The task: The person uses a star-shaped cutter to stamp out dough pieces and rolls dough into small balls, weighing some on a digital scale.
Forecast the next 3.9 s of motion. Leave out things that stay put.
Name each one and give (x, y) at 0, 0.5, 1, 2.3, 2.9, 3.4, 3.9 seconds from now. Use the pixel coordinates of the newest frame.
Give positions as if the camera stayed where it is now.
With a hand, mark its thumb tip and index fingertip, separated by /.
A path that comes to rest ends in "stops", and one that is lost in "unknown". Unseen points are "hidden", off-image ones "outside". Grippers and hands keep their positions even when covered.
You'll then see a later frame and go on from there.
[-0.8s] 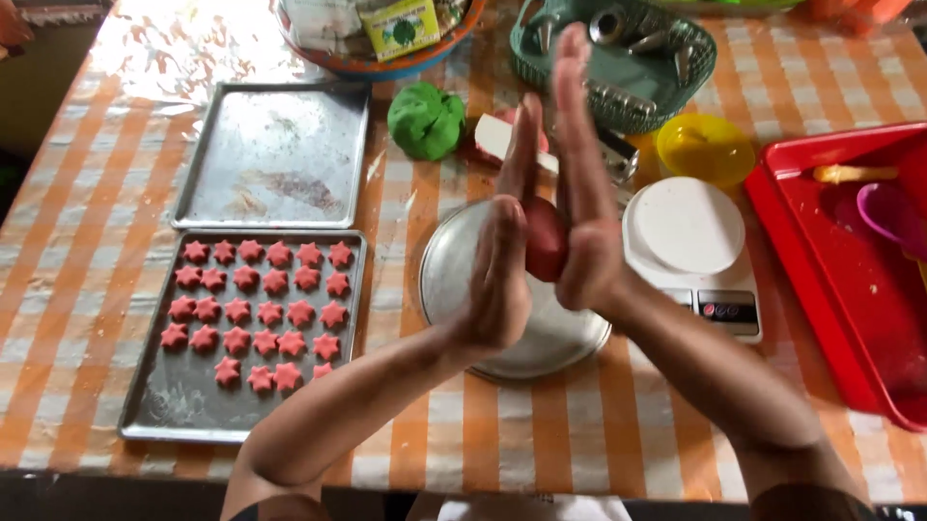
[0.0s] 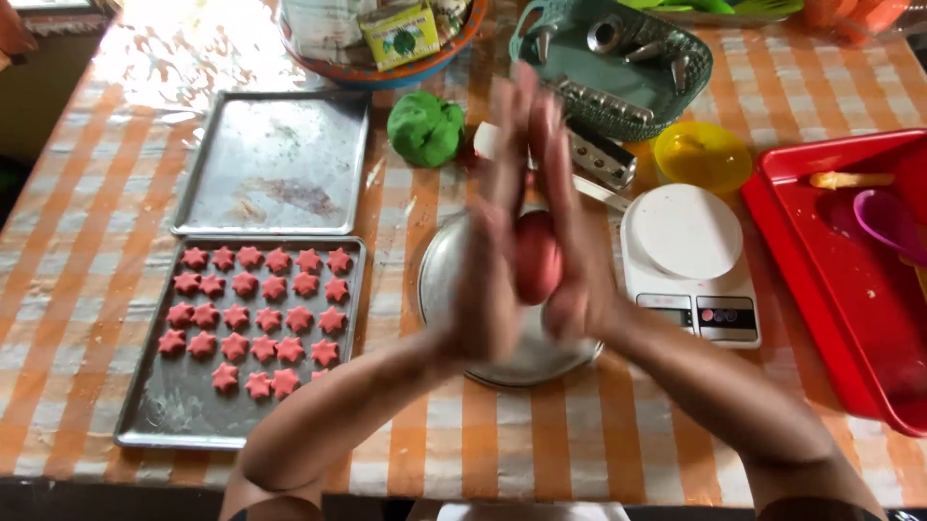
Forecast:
pink dough ball: (536, 258) (527, 271) (548, 250) (516, 273) (520, 244) (540, 236) (513, 250)
left hand: (483, 215)/(514, 93) (497, 214)/(533, 149) (516, 238)/(519, 128) (484, 246)/(498, 129) (499, 232)/(510, 135) (506, 231)/(525, 145) (484, 203)/(515, 122)
right hand: (592, 308)/(566, 127) (567, 366)/(537, 149) (621, 244)/(577, 68) (570, 308)/(529, 142) (576, 250)/(540, 111) (569, 215)/(539, 92) (573, 278)/(541, 135)

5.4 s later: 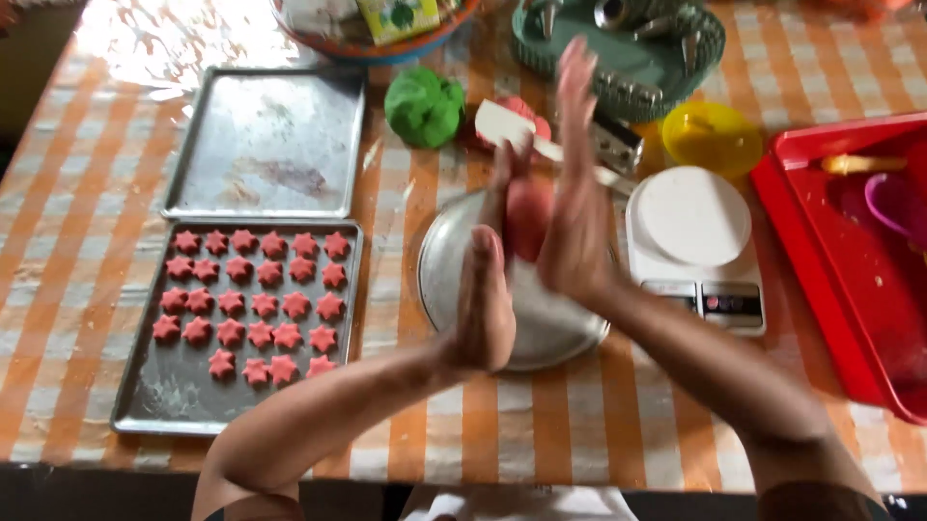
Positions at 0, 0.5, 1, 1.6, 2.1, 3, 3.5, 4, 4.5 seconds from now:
pink dough ball: (529, 219) (523, 229) (510, 220) (512, 204) (507, 224) (496, 249) (494, 247) (510, 250) (521, 267)
left hand: (475, 221)/(516, 145) (459, 207)/(518, 136) (455, 202)/(505, 142) (462, 217)/(498, 156) (513, 219)/(534, 209) (517, 253)/(523, 243) (524, 257)/(529, 243) (535, 248)/(531, 237) (519, 299)/(511, 239)
right hand: (542, 220)/(559, 159) (583, 172)/(590, 54) (535, 266)/(538, 131) (552, 187)/(560, 98) (522, 262)/(505, 137) (495, 289)/(473, 216) (487, 283)/(475, 223) (514, 277)/(490, 217) (509, 300)/(499, 225)

